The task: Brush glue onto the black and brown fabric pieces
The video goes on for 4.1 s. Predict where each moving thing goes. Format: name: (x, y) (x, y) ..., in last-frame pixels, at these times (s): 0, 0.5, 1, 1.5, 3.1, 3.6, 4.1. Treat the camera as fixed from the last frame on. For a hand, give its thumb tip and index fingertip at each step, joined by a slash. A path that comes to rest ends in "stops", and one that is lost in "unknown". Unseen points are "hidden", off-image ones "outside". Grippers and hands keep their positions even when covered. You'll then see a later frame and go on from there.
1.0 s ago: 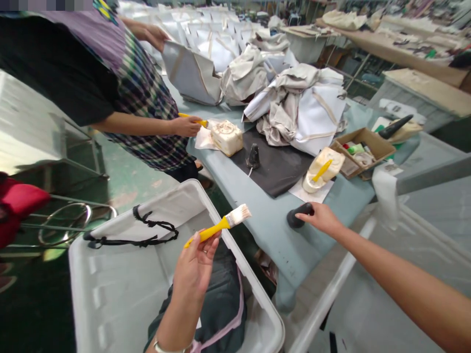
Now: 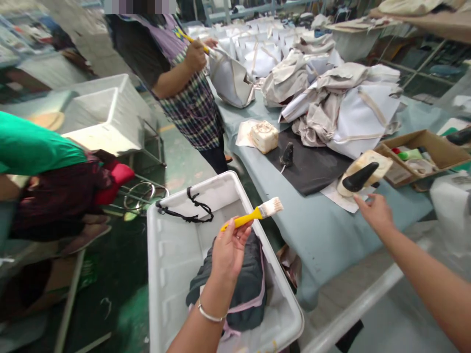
yellow-handled brush with glue-coated bristles: (254, 215) outside hidden hidden hidden hidden outside
black fabric scrap: (350, 336) (350, 336) (350, 336) (350, 336) (349, 315) outside outside
left hand: (234, 221)/(237, 219) outside unknown

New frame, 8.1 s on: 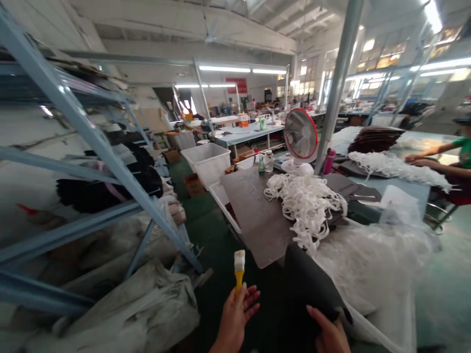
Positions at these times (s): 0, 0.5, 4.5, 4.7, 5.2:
yellow-handled brush with glue-coated bristles: (239, 274) (204, 222) (221, 141) stops
black fabric scrap: (309, 292) (221, 229) (224, 140) stops
left hand: (248, 285)/(247, 288) (208, 226)/(212, 228) (218, 141)/(218, 143) stops
right hand: (310, 309)/(302, 291) (213, 251)/(214, 250) unknown

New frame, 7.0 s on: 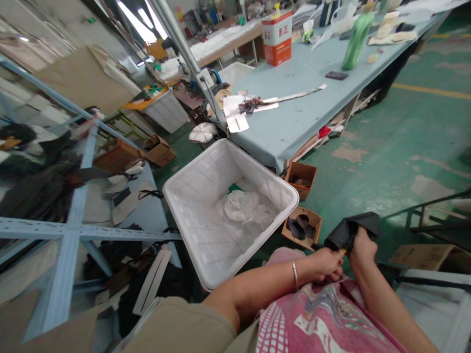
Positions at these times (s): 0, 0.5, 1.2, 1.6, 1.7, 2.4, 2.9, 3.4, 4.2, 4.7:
yellow-handled brush with glue-coated bristles: (343, 251) (338, 242) (341, 224) (338, 224) (337, 229) (330, 214) (329, 223) (321, 218) (294, 203) hidden
black fabric scrap: (352, 229) (356, 234) (369, 216) (353, 215) (352, 221) (355, 225) (347, 217) (338, 214) (324, 202) (310, 192)
left hand: (347, 252)/(338, 263) (335, 246)/(330, 260) (336, 227)/(335, 241) (335, 223)/(335, 239) (338, 225)/(337, 242) (338, 211)/(327, 226) (333, 217)/(331, 232) (320, 215)/(319, 229) (288, 205)/(290, 219) unknown
right hand: (354, 222)/(351, 230) (375, 226)/(374, 232) (377, 216)/(377, 214) (374, 216)/(358, 212) (353, 218)/(355, 207) (347, 217)/(352, 224) (348, 204)/(349, 216) (338, 201)/(335, 211) (327, 191)/(329, 199) (311, 202)/(313, 189)

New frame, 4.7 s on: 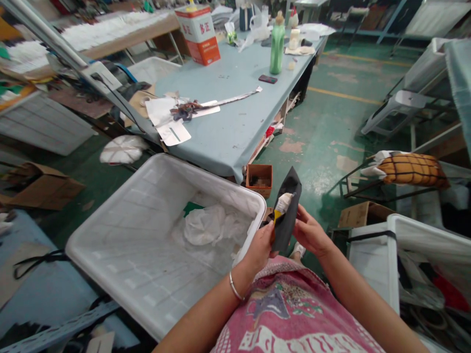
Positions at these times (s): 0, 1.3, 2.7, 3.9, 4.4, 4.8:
yellow-handled brush with glue-coated bristles: hidden (302, 222) (289, 238) (290, 229) (289, 232) (283, 274)
black fabric scrap: (288, 209) (298, 219) (290, 218) (304, 219) (303, 222) (305, 237)
right hand: (293, 222)/(289, 204) (296, 228)/(299, 230) (295, 212)/(298, 222) (302, 228)/(294, 225) (293, 238)/(294, 227) (300, 253)/(307, 238)

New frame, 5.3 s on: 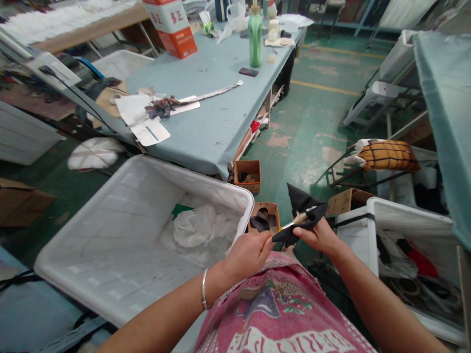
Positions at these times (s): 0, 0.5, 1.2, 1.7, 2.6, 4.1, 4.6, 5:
yellow-handled brush with glue-coated bristles: (287, 227) (289, 230) (278, 229) (270, 219) (250, 218) hidden hidden hidden
black fabric scrap: (300, 215) (300, 223) (295, 211) (294, 215) (293, 222) (291, 204) (304, 222) (325, 205)
left hand: (277, 241)/(272, 250) (273, 242)/(268, 246) (275, 231)/(272, 241) (265, 224)/(257, 229) (248, 221)/(249, 246) unknown
right hand: (291, 232)/(294, 233) (289, 234)/(283, 229) (288, 211)/(292, 218) unknown

